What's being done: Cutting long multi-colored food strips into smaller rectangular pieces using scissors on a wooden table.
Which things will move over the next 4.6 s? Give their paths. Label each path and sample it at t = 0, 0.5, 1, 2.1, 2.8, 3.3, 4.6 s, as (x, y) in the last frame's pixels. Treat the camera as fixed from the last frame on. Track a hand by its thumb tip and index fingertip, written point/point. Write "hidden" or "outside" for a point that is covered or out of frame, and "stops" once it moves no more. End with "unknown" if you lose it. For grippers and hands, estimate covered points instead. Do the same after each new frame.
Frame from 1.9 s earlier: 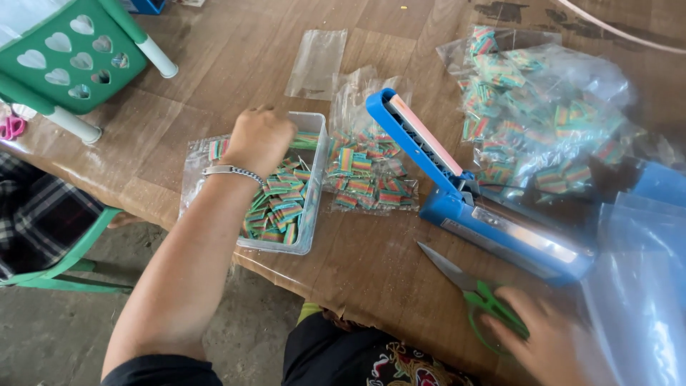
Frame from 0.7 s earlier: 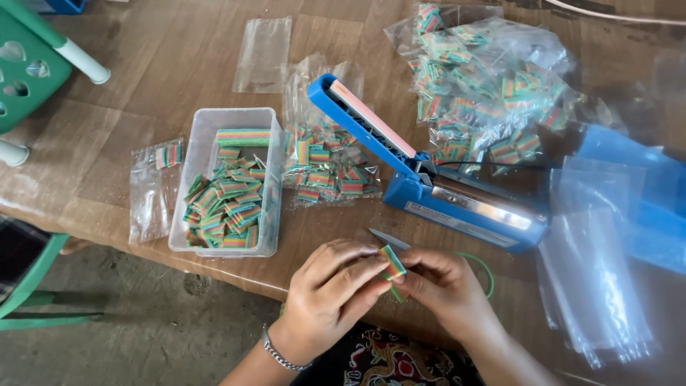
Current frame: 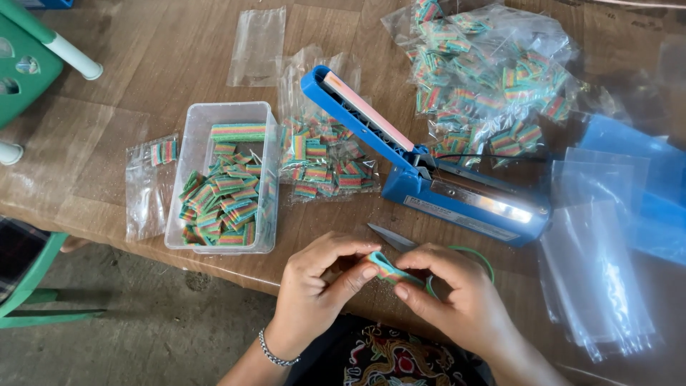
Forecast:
rainbow candy strip: (390, 269) (409, 302) (407, 289) stops
left hand: (374, 269)/(376, 248) (399, 312)/(403, 296) (400, 291)/(396, 277) (405, 295)/(403, 271) (404, 293)/(399, 279) (401, 289)/(393, 279) (408, 296)/(403, 281)
right hand: (395, 284)/(397, 270) (416, 290)/(401, 261) (409, 311)/(410, 280) (415, 297)/(410, 273) (412, 302)/(414, 277) (414, 293)/(409, 271) (416, 296)/(413, 272)

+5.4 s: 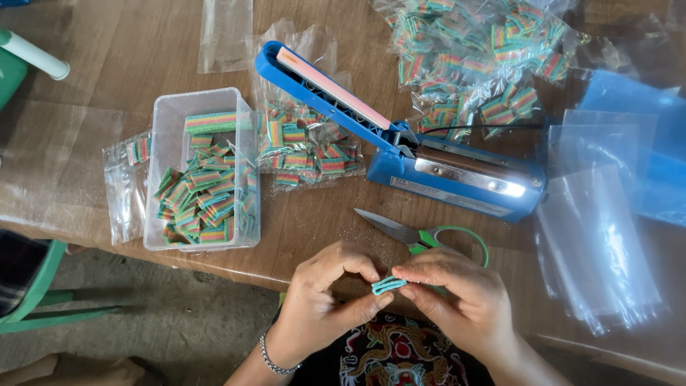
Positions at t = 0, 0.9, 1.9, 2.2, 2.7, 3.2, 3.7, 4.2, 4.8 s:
rainbow candy strip: (389, 284) (395, 279) (399, 281) (389, 282) (392, 282) (388, 284) (368, 272) (381, 278) (385, 284)
left hand: (388, 294)/(376, 281) (379, 296)/(381, 272) (385, 295)/(387, 279) (382, 291)/(379, 274) (382, 290)/(382, 267) (381, 287)/(380, 274) (362, 276)/(362, 267) (377, 287)/(370, 276) (378, 295)/(374, 279)
right hand: (399, 289)/(395, 269) (404, 288)/(404, 265) (403, 291)/(403, 268) (396, 298)/(395, 270) (402, 290)/(399, 276) (395, 295)/(393, 271) (441, 272)/(442, 235) (396, 297)/(401, 258) (394, 291)/(396, 289)

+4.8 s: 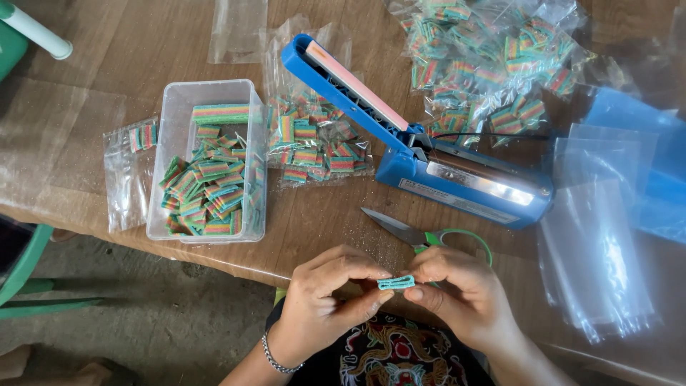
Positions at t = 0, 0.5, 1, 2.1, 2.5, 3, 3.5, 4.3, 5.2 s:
green-handled scissors: (428, 240) (428, 240) (428, 240) (486, 258) (453, 309) (435, 325) (437, 319) (458, 291) (469, 267)
rainbow candy strip: (397, 282) (397, 286) (396, 288) (356, 237) (352, 226) (360, 231) (375, 252) (386, 272) (392, 270)
left hand: (391, 292)/(388, 276) (392, 296)/(390, 278) (394, 295)/(388, 279) (345, 241)/(350, 239) (341, 233)/(346, 231) (349, 238)/(355, 231) (365, 257)/(371, 251) (384, 278)/(380, 270) (399, 283)/(395, 273)
right hand: (405, 289)/(407, 287) (408, 293)/(405, 291) (405, 299)/(404, 287) (507, 297)/(466, 280) (502, 340)/(444, 358) (480, 359)/(432, 366) (477, 350)/(434, 359) (438, 335)/(431, 295) (438, 311)/(428, 286)

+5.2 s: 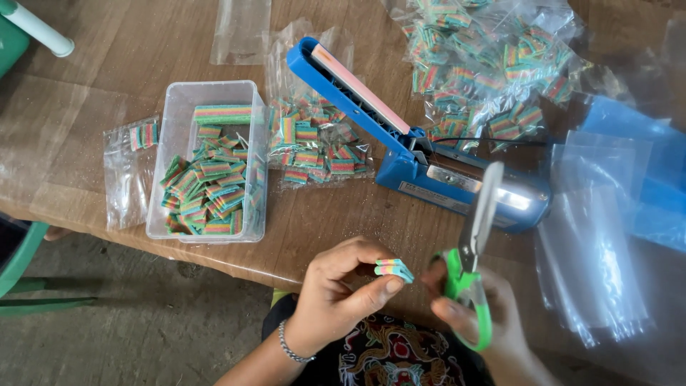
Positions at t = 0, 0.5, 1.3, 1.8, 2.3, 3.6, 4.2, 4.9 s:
green-handled scissors: (468, 268) (481, 346) (485, 354) (483, 352) (474, 354) (470, 269) (428, 239) (421, 234)
rainbow candy strip: (393, 269) (392, 280) (386, 292) (395, 294) (391, 308) (208, 170) hidden hidden
left hand: (400, 282)/(396, 272) (394, 291)/(391, 283) (385, 305)/(387, 298) (391, 308)/(388, 300) (384, 318)/(386, 313) (196, 184)/(193, 178) (209, 116)/(215, 117) (211, 113)/(217, 118)
right hand: (438, 311)/(427, 286) (511, 378)/(466, 360) (493, 374)/(472, 357) (498, 383)/(471, 359) (480, 372)/(461, 363) (466, 301)/(470, 282) (450, 265)/(447, 241) (444, 266)/(450, 235)

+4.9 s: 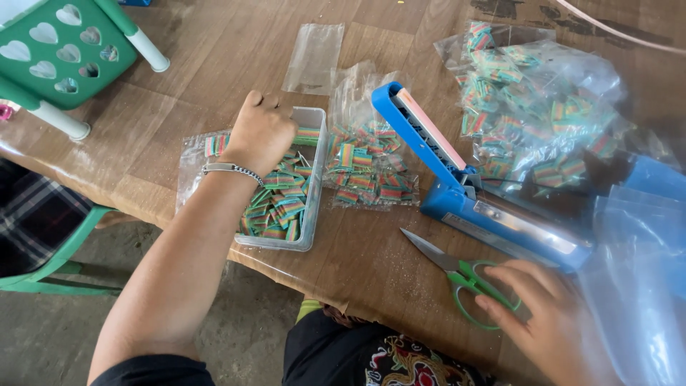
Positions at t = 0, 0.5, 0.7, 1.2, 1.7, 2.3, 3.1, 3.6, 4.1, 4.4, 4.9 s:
rainbow candy strip: (301, 135) (289, 125) (281, 118) (291, 136) (425, 254) (460, 255) (473, 254) (477, 257) (470, 269) (473, 275) (476, 288)
left hand: (274, 133)/(278, 139) (269, 121)/(270, 124) (262, 116)/(260, 125) (267, 135)/(271, 139) (403, 260)/(394, 266) (419, 268)/(438, 267) (440, 272)/(430, 267) (439, 269)/(457, 250) (434, 286)/(433, 263) (439, 293)/(437, 271) (446, 302)/(447, 282)
right hand: (482, 301)/(489, 271) (484, 291)/(485, 266) (475, 285)/(478, 262) (483, 287)/(486, 265) (442, 288)/(432, 265) (454, 259)/(453, 258) (448, 277)/(442, 274) (440, 282)/(442, 266) (441, 294)/(454, 254) (444, 296)/(449, 268) (450, 306)/(464, 295)

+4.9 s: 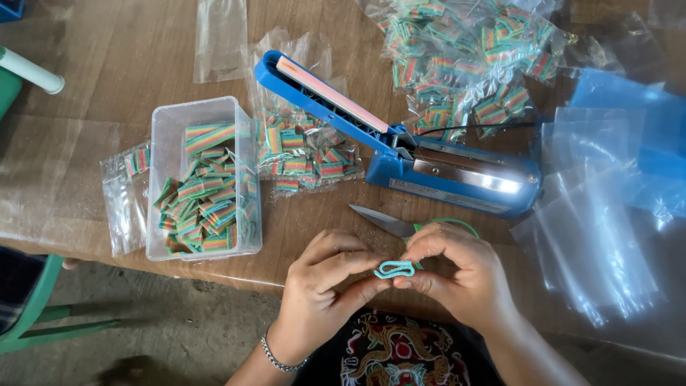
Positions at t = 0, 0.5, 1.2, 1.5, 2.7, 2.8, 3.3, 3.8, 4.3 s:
left hand: (387, 279)/(383, 260) (382, 271)/(372, 258) (384, 278)/(380, 252) (382, 277)/(376, 258) (397, 277)/(388, 272) (396, 274)/(387, 272) (396, 275)/(388, 271) (397, 299)/(394, 257) (388, 280)/(387, 261)
right hand: (393, 283)/(408, 266) (405, 275)/(393, 258) (400, 269)/(402, 259) (394, 270)/(396, 267) (406, 269)/(407, 270) (408, 269)/(410, 268) (408, 274)/(407, 268) (410, 283)/(408, 268) (408, 280)/(404, 261)

